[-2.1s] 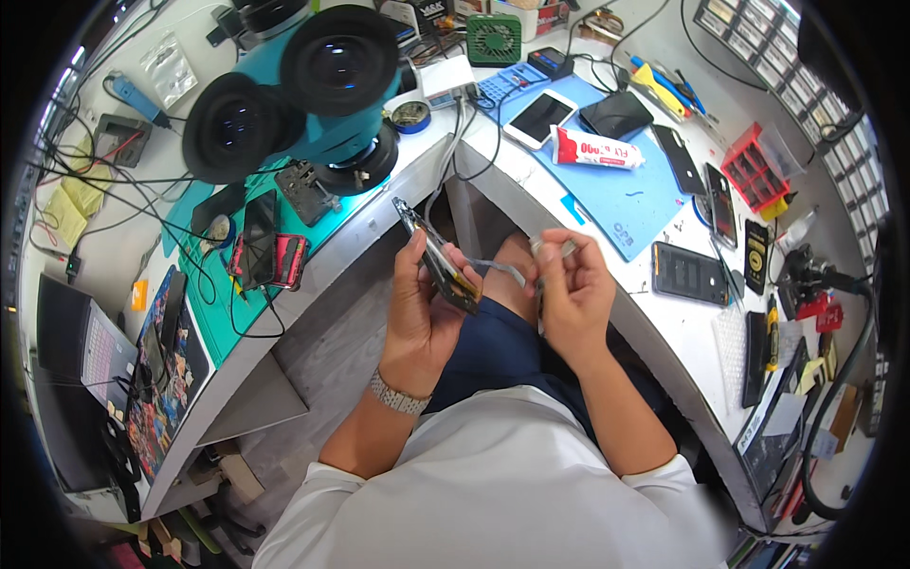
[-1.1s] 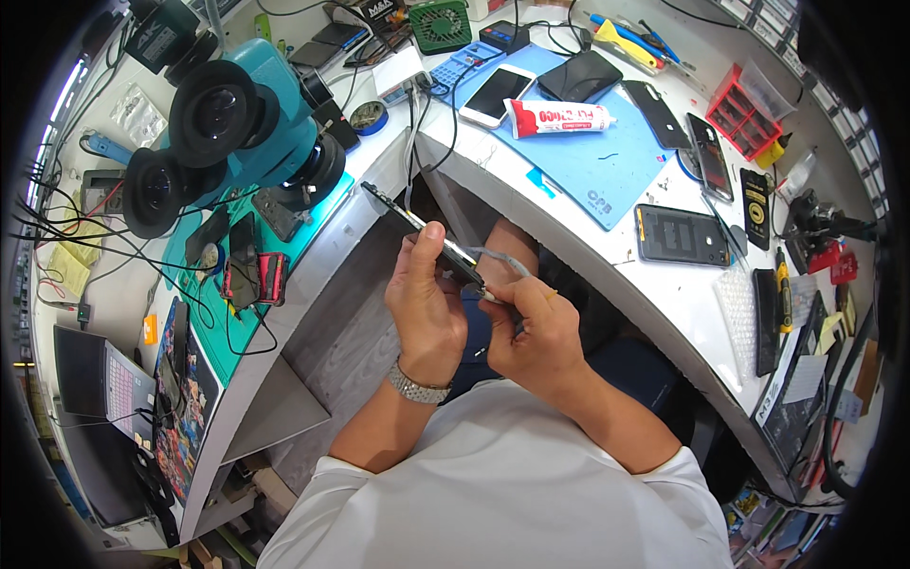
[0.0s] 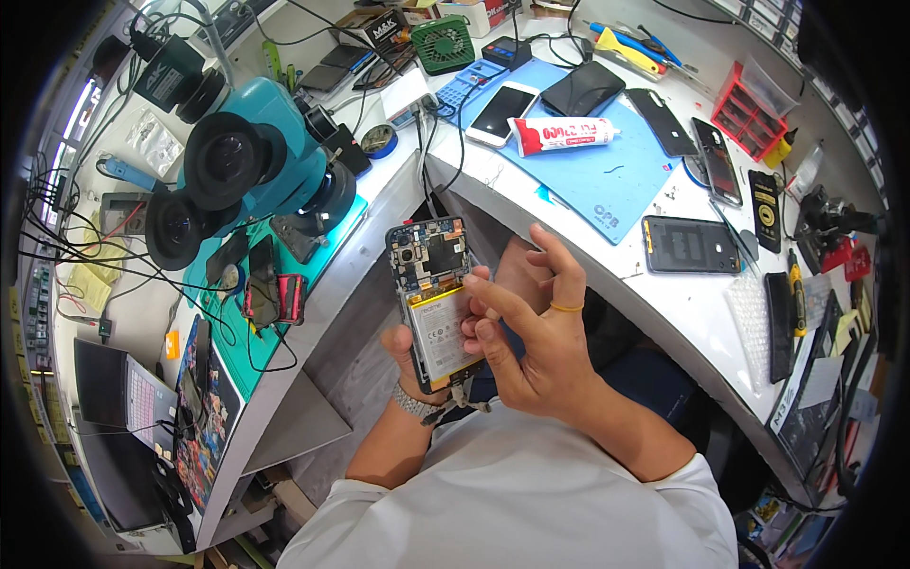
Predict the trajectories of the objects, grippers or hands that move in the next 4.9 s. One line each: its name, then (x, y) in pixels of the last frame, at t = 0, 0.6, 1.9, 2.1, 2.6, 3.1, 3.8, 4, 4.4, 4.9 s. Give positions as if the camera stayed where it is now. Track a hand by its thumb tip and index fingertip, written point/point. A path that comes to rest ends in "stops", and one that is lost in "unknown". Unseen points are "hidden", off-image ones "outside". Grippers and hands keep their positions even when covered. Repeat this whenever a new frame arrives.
black smartphone with its back removed: (438, 302) (467, 289) (494, 258) (497, 259) (494, 261) (492, 264) (487, 266) (487, 267) (483, 266) (456, 246)
gray multi-head charging cable: (462, 397) (489, 378) (437, 212) (437, 212) (437, 212) (437, 212) (437, 212) (437, 212) (437, 212) (491, 324)
silver phone battery with yellow edges: (445, 333) (470, 320) hidden hidden hidden hidden hidden hidden hidden hidden
left hand: (381, 337)/(474, 267) (420, 324)/(504, 259) (462, 290)/(469, 235) (464, 292)/(469, 237) (461, 293)/(466, 240) (461, 293)/(465, 241) (455, 291)/(460, 246) (455, 291)/(462, 246) (468, 283)/(463, 246) (467, 262)/(453, 243)
right hand: (486, 326)/(480, 288) (496, 342)/(512, 275) (520, 300)/(510, 265) (521, 299)/(511, 264) (518, 302)/(508, 268) (516, 303)/(505, 269) (513, 305)/(503, 272) (514, 305)/(503, 273) (511, 308)/(502, 273) (496, 308)/(498, 290)

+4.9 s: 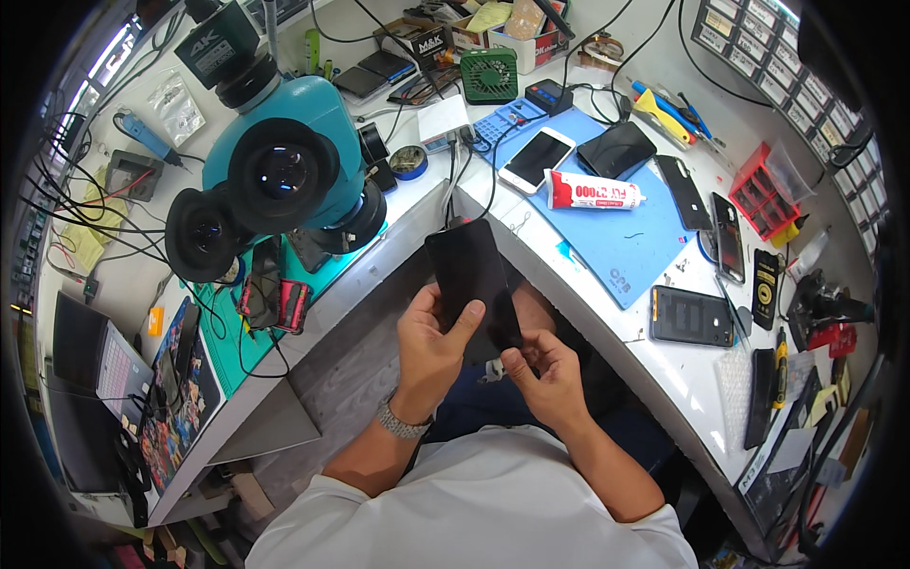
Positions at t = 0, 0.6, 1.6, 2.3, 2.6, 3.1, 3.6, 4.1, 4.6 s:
black smartphone with its back removed: (473, 287) (474, 285) (470, 322) (481, 333) (465, 314) (463, 313) (463, 320) (499, 330) (432, 315)
gray multi-head charging cable: (496, 368) (521, 358) (457, 218) (457, 218) (457, 218) (457, 218) (457, 218) hidden hidden
silver phone battery with yellow edges: hidden hidden (479, 348) (492, 358) (492, 335) (499, 340) (490, 340) (503, 359) (542, 373)
left hand: (483, 306)/(470, 283) (481, 295)/(468, 277) (414, 301)/(506, 300) (428, 310)/(500, 298) (427, 306)/(485, 277) (430, 308)/(481, 270) (430, 309)/(485, 273) (487, 340)/(504, 297) (406, 308)/(456, 273)
right hand: (502, 353)/(504, 334) (499, 356)/(508, 364) (522, 327)/(524, 320) (518, 333)/(524, 324) (463, 378)/(494, 336) (481, 377)/(511, 336) (482, 385)/(507, 343) (502, 387)/(530, 331) (497, 387)/(506, 354)

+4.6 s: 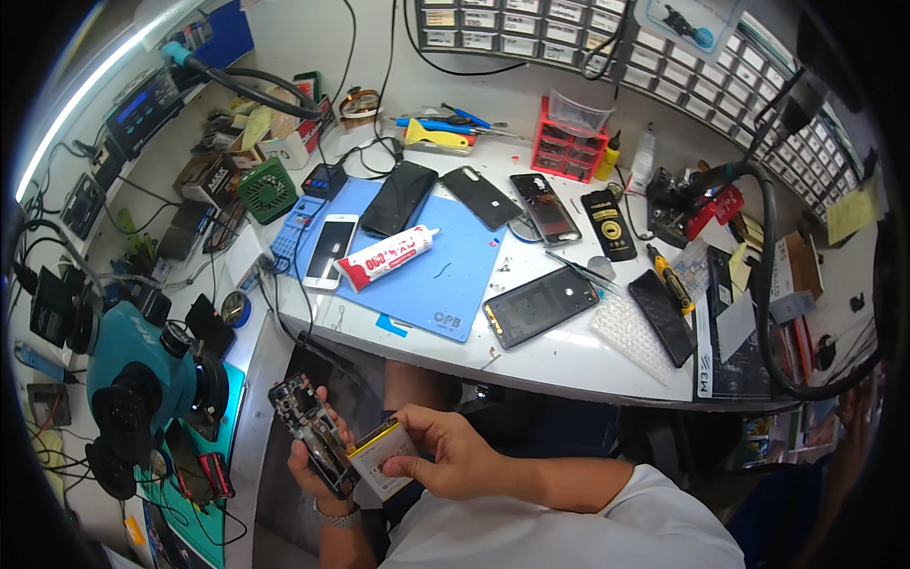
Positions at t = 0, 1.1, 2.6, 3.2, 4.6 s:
black smartphone with its back removed: (313, 434) (356, 396) (539, 334) (588, 346) (566, 312)
silver phone battery with yellow edges: (384, 457) (464, 297) stops
left hand: (287, 441)/(315, 387) (331, 395)/(358, 372) (532, 314)/(541, 311) (551, 317)/(590, 320) (565, 320)/(559, 280)
right hand: (384, 471)/(376, 441) (398, 384)/(407, 380) (596, 340)/(607, 334) (628, 344)/(637, 336) (577, 370)/(588, 357)

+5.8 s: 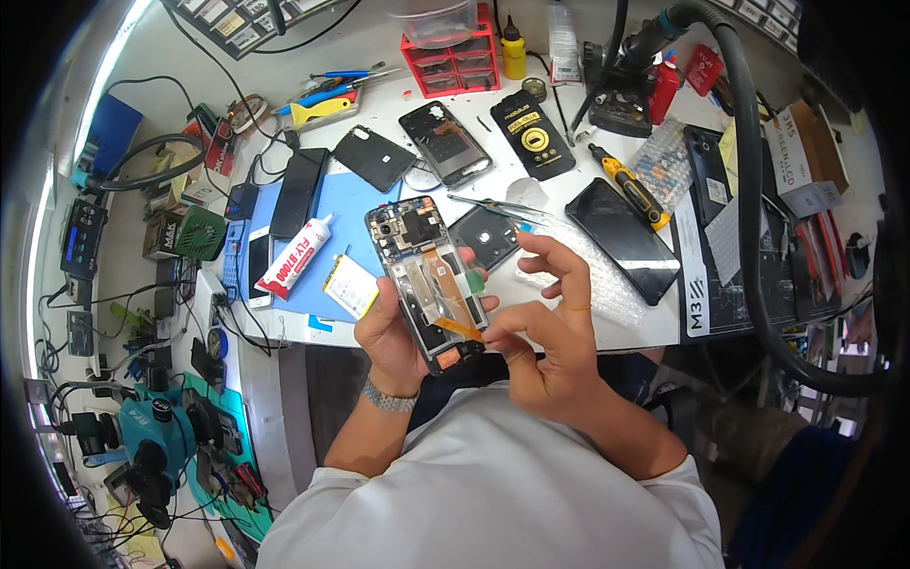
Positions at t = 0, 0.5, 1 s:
left hand: (371, 279)/(440, 235) (420, 320)/(435, 232) (424, 311)/(429, 231)
right hand: (496, 335)/(492, 334) (459, 364)/(484, 300) (460, 361)/(483, 289)

